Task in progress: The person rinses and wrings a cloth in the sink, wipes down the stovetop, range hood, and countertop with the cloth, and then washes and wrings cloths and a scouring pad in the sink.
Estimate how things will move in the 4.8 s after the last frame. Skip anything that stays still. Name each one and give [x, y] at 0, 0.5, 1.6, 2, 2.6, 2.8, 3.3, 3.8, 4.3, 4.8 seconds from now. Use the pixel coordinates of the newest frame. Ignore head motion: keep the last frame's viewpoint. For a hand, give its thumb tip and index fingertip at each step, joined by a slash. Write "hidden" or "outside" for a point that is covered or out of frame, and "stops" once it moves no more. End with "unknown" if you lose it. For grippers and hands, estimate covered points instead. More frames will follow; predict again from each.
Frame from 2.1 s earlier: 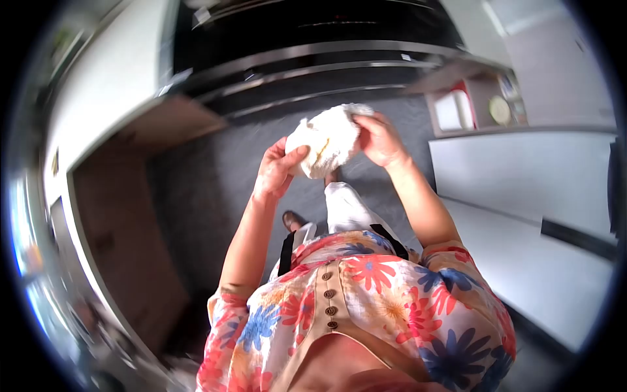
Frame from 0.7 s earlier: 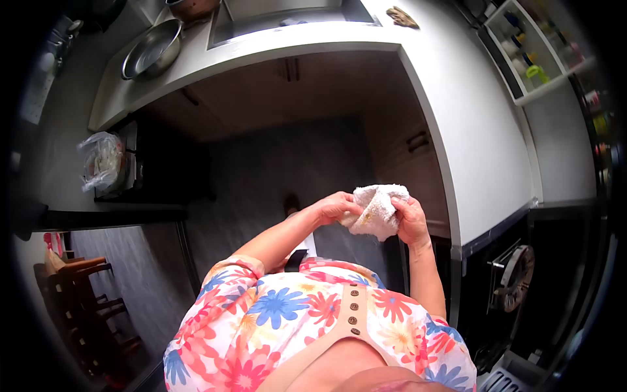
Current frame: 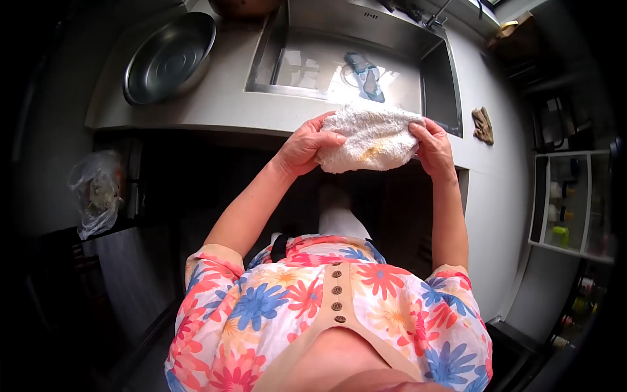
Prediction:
white cloth: [370, 139] [318, 58] [316, 57] [314, 66] [303, 53] [315, 59] [313, 55] [298, 60] [296, 49] [312, 51]
left hand: [344, 140]/[356, 115] [305, 59]/[292, 52] [289, 49]/[292, 55] [308, 51]/[314, 52] [300, 62]/[291, 65] [300, 56]/[294, 62] [297, 44]/[305, 48] [302, 54]/[308, 57] [291, 49]/[298, 57] [297, 47]/[303, 54]
right hand: [413, 125]/[406, 119] [347, 50]/[348, 52] [339, 39]/[343, 43] [301, 40]/[306, 43] [325, 46]/[328, 48] [328, 52]/[330, 52] [319, 43]/[324, 47] [292, 41]/[299, 46] [290, 41]/[297, 41] [319, 48]/[327, 50]

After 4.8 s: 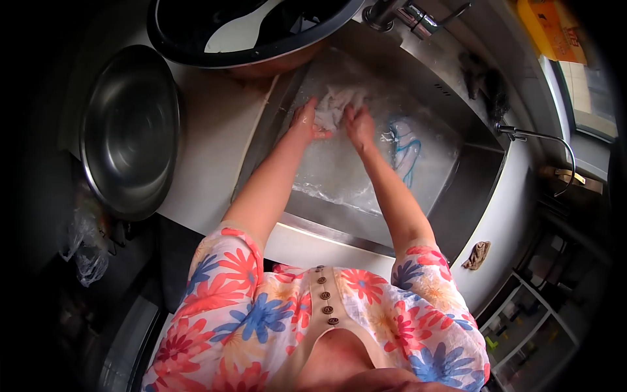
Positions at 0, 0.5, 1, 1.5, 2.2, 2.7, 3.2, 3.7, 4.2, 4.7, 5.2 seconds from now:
white cloth: [336, 106] [338, 112] [341, 115] [348, 131] [429, 164] [421, 178] [435, 209] [460, 198] [438, 188] [475, 234] [430, 189]
left hand: [317, 98]/[322, 107] [313, 95]/[317, 102] [324, 99]/[320, 101] [334, 116]/[338, 122] [411, 164]/[408, 163] [423, 157]/[424, 157] [441, 184]/[440, 196] [474, 201]/[474, 209] [446, 199]/[448, 185] [483, 227]/[477, 239] [430, 199]/[425, 188]
right hand: [347, 105]/[357, 107] [370, 96]/[376, 98] [369, 101]/[372, 106] [329, 157]/[332, 149] [430, 183]/[431, 182] [440, 179]/[439, 178] [435, 236]/[435, 232] [480, 187]/[455, 173] [445, 159]/[438, 170] [508, 214]/[501, 211] [446, 168]/[442, 170]

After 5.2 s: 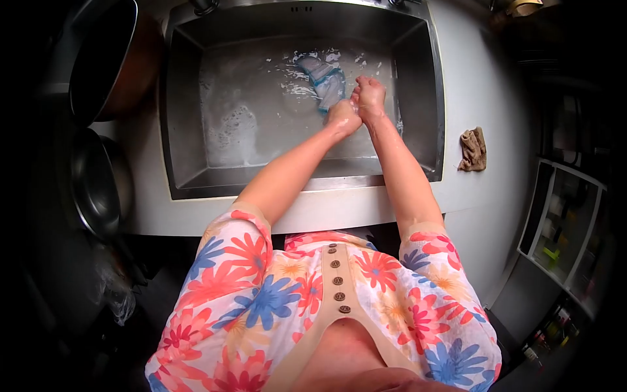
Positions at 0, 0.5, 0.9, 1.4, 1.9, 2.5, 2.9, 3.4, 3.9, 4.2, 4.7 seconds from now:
white cloth: [356, 106] [349, 107] [382, 123] [443, 290] [432, 340] [419, 349] [466, 317] [425, 339] [427, 341] [457, 324] [398, 365]
left hand: [360, 114]/[353, 108] [347, 100]/[344, 106] [383, 101]/[396, 92] [460, 289]/[462, 282] [440, 336]/[443, 332] [437, 324]/[442, 324] [443, 301]/[454, 297] stops
right hand: [358, 76]/[356, 80] [364, 111]/[365, 105] [391, 150]/[392, 141] [445, 289]/[452, 281] [435, 343]/[436, 338] [416, 347]/[423, 349] [470, 313]/[474, 313] [420, 338]/[429, 335] [421, 341]/[430, 338] [464, 321]/[468, 320] [398, 363]/[402, 364]

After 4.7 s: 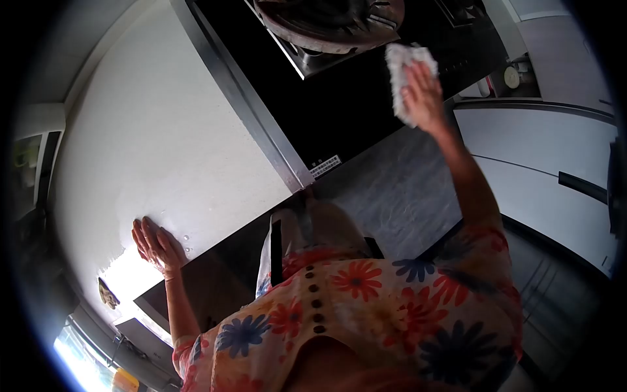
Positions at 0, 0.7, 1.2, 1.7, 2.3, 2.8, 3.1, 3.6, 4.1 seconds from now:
white cloth: [409, 80] [411, 89] [386, 102] [501, 44] [452, 53] [268, 150] [308, 188] [324, 110] [408, 18]
left hand: [158, 231]/[142, 219] [158, 232]/[143, 220] [157, 232]/[143, 220] [197, 218]/[177, 229] [242, 263]/[229, 266] [280, 260]/[265, 261] [322, 206]/[300, 202] [322, 99]/[301, 88] [418, 16]/outside
right hand: [403, 87]/[407, 66] [403, 101]/[407, 82] [383, 124]/[385, 102] [499, 46]/[501, 38] [439, 69]/[444, 45] [280, 177]/[255, 165] [323, 180]/[298, 183] [459, 51]/[456, 40] [480, 41]/[484, 31]

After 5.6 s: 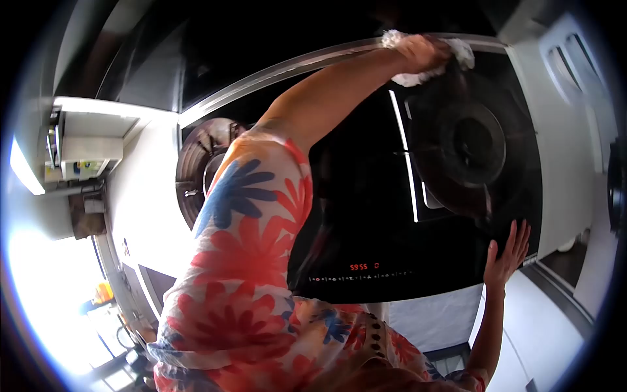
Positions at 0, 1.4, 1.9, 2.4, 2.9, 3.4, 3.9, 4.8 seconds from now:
white cloth: [427, 55] [186, 129] [179, 156] [180, 174] [277, 323] [293, 347] [482, 181] [247, 97]
left hand: [440, 58]/[448, 50] [184, 146]/[183, 139] [184, 167]/[184, 161] [187, 181]/[188, 178] [277, 330]/[280, 328] [293, 368]/[298, 347] [180, 222]/[173, 214] [186, 211]/[174, 201]
right hand: [495, 238]/[516, 220] [497, 239]/[515, 220] [496, 239]/[513, 222] [498, 236]/[515, 219] [493, 238]/[515, 221] [298, 349]/[292, 327] [531, 179]/[523, 151] [222, 99]/[233, 98]

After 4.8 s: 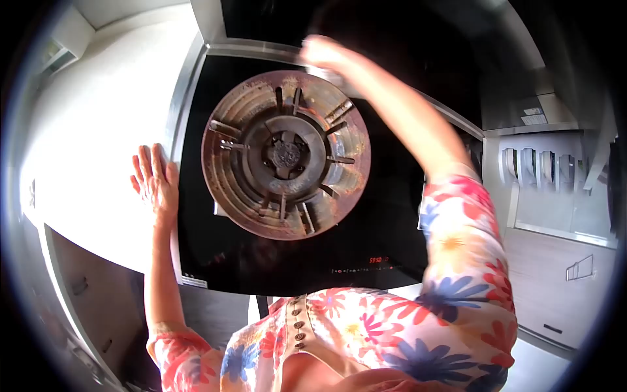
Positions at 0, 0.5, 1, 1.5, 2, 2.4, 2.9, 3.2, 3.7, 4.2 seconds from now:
white cloth: [328, 74] [268, 51] [493, 132] [472, 66] outside [220, 19] [214, 13] outside outside [215, 50]
right hand: [300, 57]/[308, 63] [266, 37]/[275, 42] [507, 124]/[502, 126] [505, 57]/[492, 50] unknown

